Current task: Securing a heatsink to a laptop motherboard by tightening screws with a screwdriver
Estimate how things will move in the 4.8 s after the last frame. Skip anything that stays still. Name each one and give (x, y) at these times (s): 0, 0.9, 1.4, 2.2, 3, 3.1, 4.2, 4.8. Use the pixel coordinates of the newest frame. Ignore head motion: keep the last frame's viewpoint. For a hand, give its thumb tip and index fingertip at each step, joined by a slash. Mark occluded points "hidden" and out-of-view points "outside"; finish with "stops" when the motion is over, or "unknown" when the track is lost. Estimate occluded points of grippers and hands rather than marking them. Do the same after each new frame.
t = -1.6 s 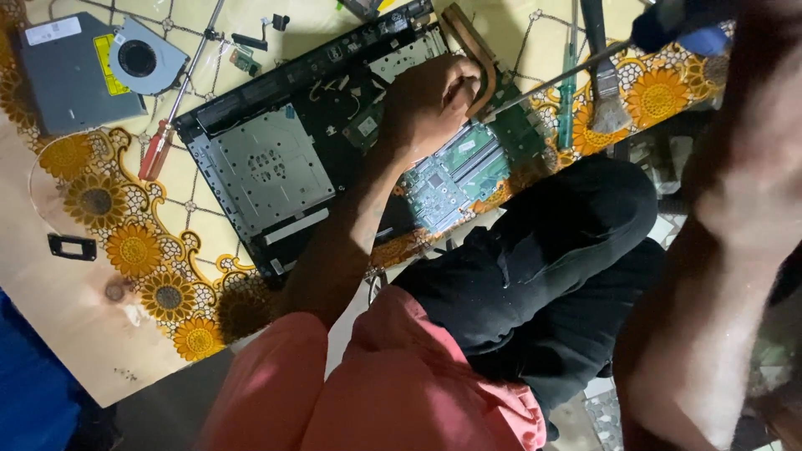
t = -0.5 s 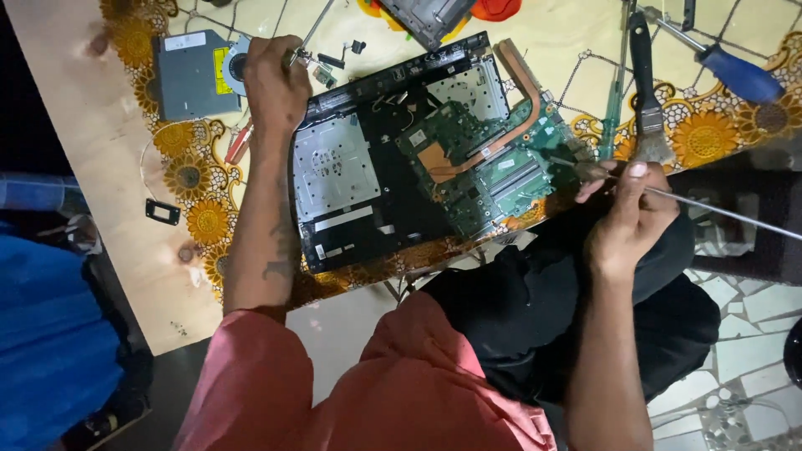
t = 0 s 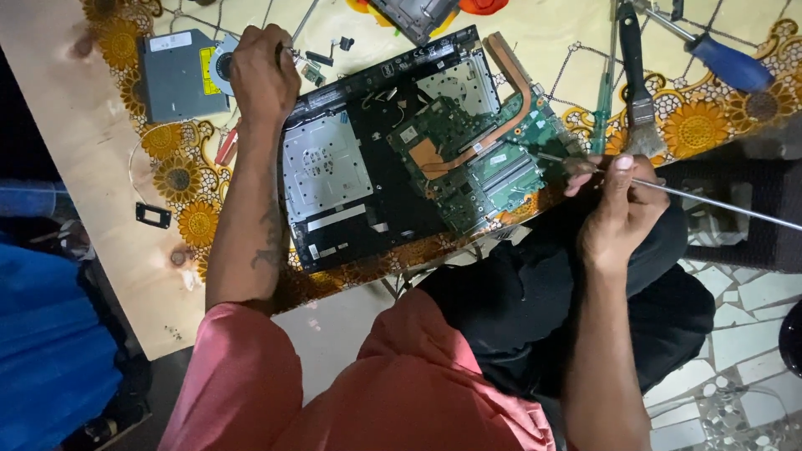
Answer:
long screwdriver with blue and white handle: (714, 202) (708, 201) (714, 200) (734, 199) (739, 181) (740, 177) (745, 148) (638, 88)
tiny metal screw: hidden hidden hidden hidden (520, 174) (520, 175) (508, 190) hidden
left hand: (272, 52)/(285, 47) (266, 50)/(280, 47) (272, 51)/(281, 54) (389, 95)/(398, 99) (511, 176)/(517, 171) (510, 177)/(518, 174) (490, 185)/(500, 166) (447, 154)/(454, 150)
right hand: (625, 157)/(580, 183) (623, 155)/(572, 186) (619, 152)/(583, 183) (622, 153)/(577, 180) (602, 158)/(569, 173) (602, 158)/(568, 173) (615, 158)/(584, 176) (531, 107)/(521, 131)

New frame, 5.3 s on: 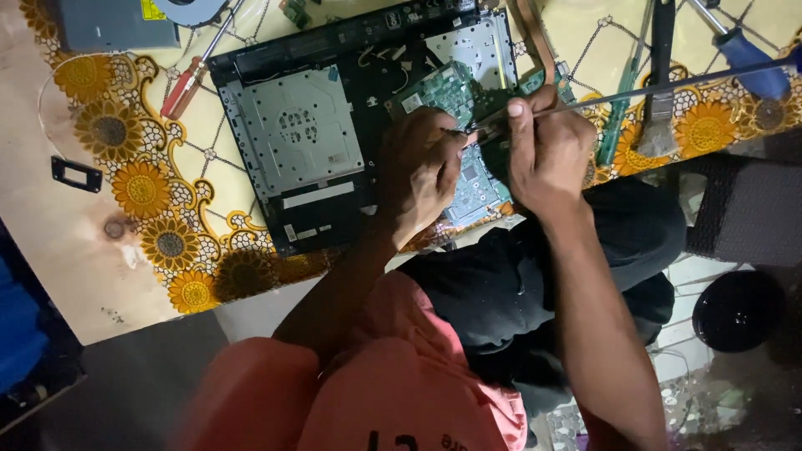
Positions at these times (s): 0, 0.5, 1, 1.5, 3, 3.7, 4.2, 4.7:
long screwdriver with blue and white handle: (658, 88) (648, 90) (582, 73) (583, 57) (602, 90) (591, 73) (507, 60) (724, 133)
left hand: (464, 140)/(465, 145) (457, 140)/(466, 138) (574, 100)/(557, 83) (562, 90)/(565, 73) (550, 115)/(545, 108) (538, 115)/(545, 101) (493, 111)/(505, 102) (622, 173)/(638, 151)
right hand: (524, 101)/(516, 130) (500, 107)/(503, 131) (509, 134)/(508, 129) (506, 117)/(516, 124) outside unknown

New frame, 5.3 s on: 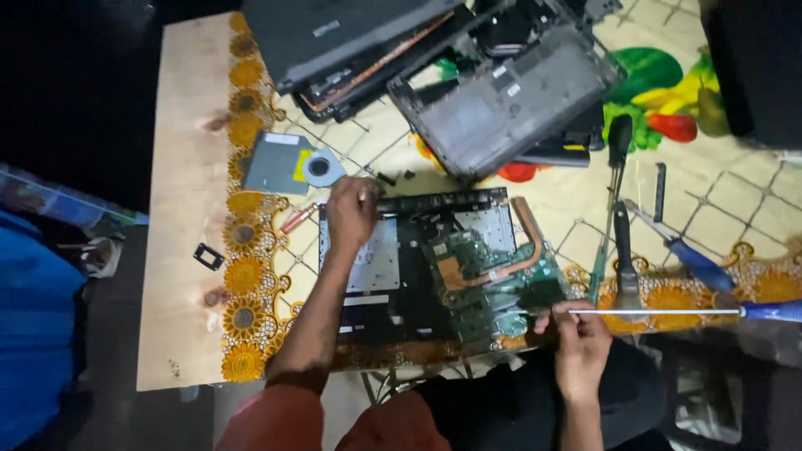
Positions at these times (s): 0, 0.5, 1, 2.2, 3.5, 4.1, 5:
long screwdriver with blue and white handle: (683, 312) (679, 310) (678, 312) (685, 319) (735, 397) (698, 305) (641, 255)
left hand: (371, 190)/(375, 189) (358, 168)/(366, 164) (355, 166)/(361, 168) (357, 160)/(360, 159) (529, 281)/(531, 274) (465, 266)/(468, 256) (471, 268)/(468, 261)
right hand: (561, 309)/(553, 314) (557, 309)/(553, 315) (559, 308)/(555, 315) (563, 305)/(558, 308) (589, 312)/(588, 307) (558, 277)/(553, 278) (547, 257)/(543, 259)

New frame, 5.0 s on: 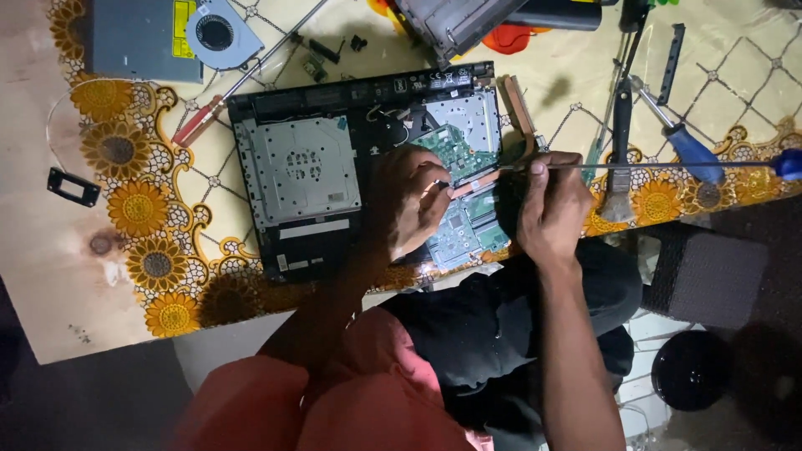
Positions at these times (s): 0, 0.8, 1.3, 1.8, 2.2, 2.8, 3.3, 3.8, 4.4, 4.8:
long screwdriver with blue and white handle: (670, 165) (717, 298) (757, 332) (722, 322) (713, 316) (732, 216) (679, 189) (677, 187) (547, 120) (563, 120)
left hand: (451, 186)/(448, 178) (510, 224)/(518, 198) (532, 234)/(542, 224) (539, 225)/(546, 212) (544, 236)/(549, 203) (480, 185)/(482, 174) (482, 189)/(487, 178) (483, 191)/(487, 177) (576, 152)/(570, 137) (570, 158)/(578, 133)
right hand: (549, 168)/(541, 171) (581, 240)/(567, 235) (622, 265)/(605, 261) (614, 256)/(604, 250) (615, 255)/(603, 248) (579, 186)/(575, 185) (545, 177)/(543, 180) (539, 173)/(534, 179) (512, 168)/(514, 157) (531, 171)/(528, 181)

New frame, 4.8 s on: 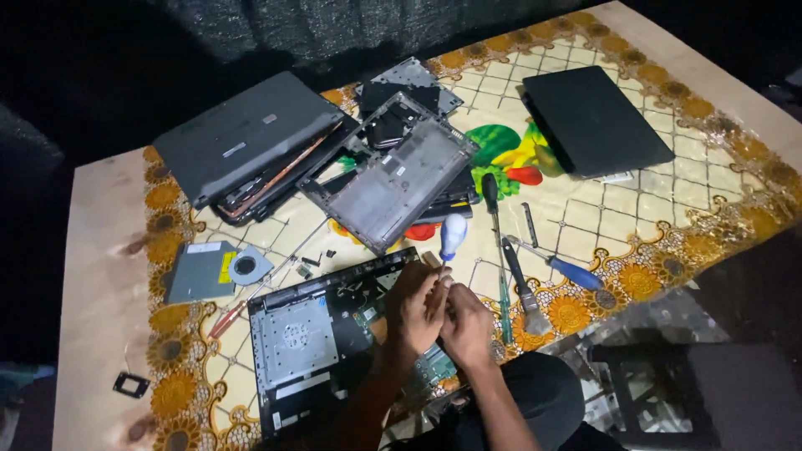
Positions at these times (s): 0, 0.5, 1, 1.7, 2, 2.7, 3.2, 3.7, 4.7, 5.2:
long screwdriver with blue and white handle: (444, 266) (445, 255) (461, 264) (452, 264) (464, 267) (508, 270) (519, 280) (522, 277) (571, 296) (591, 341)
left hand: (445, 283)/(448, 270) (441, 281)/(446, 271) (448, 290)/(452, 274) (437, 292)/(437, 276) (438, 296)/(446, 281) (289, 263)/(292, 254) (290, 260)/(291, 260) (288, 261)/(291, 260) (286, 257)/(292, 258) (440, 342)/(444, 339)
right hand: (445, 302)/(447, 309) (445, 306)/(443, 307) (444, 301)/(445, 309) (436, 300)/(439, 308) (447, 303)/(447, 316) (448, 299)/(446, 303) (452, 303)/(449, 307) (451, 301)/(450, 305) (478, 303)/(472, 304) (505, 336)/(496, 338)

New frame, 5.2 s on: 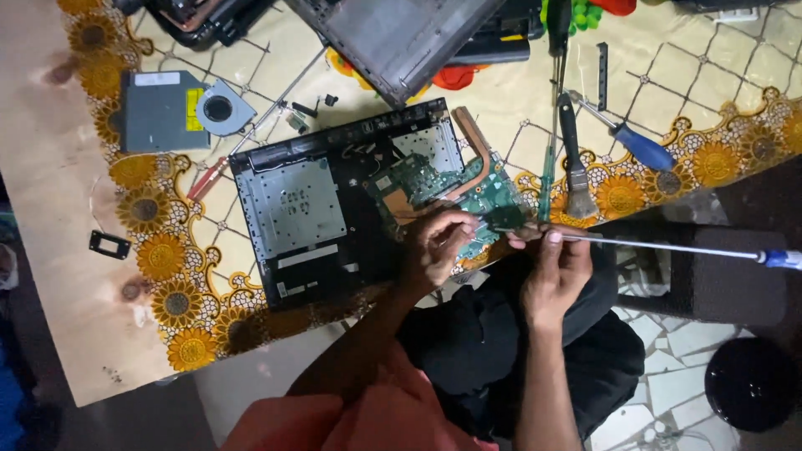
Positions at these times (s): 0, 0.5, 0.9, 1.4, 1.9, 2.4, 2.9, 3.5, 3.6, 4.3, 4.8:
long screwdriver with blue and white handle: (677, 248) (673, 242) (673, 233) (670, 237) (669, 232) (668, 231) (663, 231) (583, 177) (581, 175) (561, 189) (516, 168)
left hand: (469, 225)/(474, 223) (474, 229)/(479, 219) (472, 230)/(478, 223) (474, 231)/(480, 226) (473, 230)/(481, 225) (472, 229)/(479, 224) (453, 222)/(463, 211) (413, 207)/(413, 205) (412, 206)/(412, 206) (430, 211)/(433, 192) (477, 192)/(489, 181)
right hand: (558, 229)/(544, 229) (542, 228)/(532, 226) (544, 231)/(533, 230) (541, 228)/(529, 228) (543, 228)/(533, 227) (543, 230)/(533, 231) (535, 225)/(522, 226) (466, 202)/(464, 209) (466, 202)/(463, 209) (450, 205)/(452, 210) (472, 211)/(464, 217)

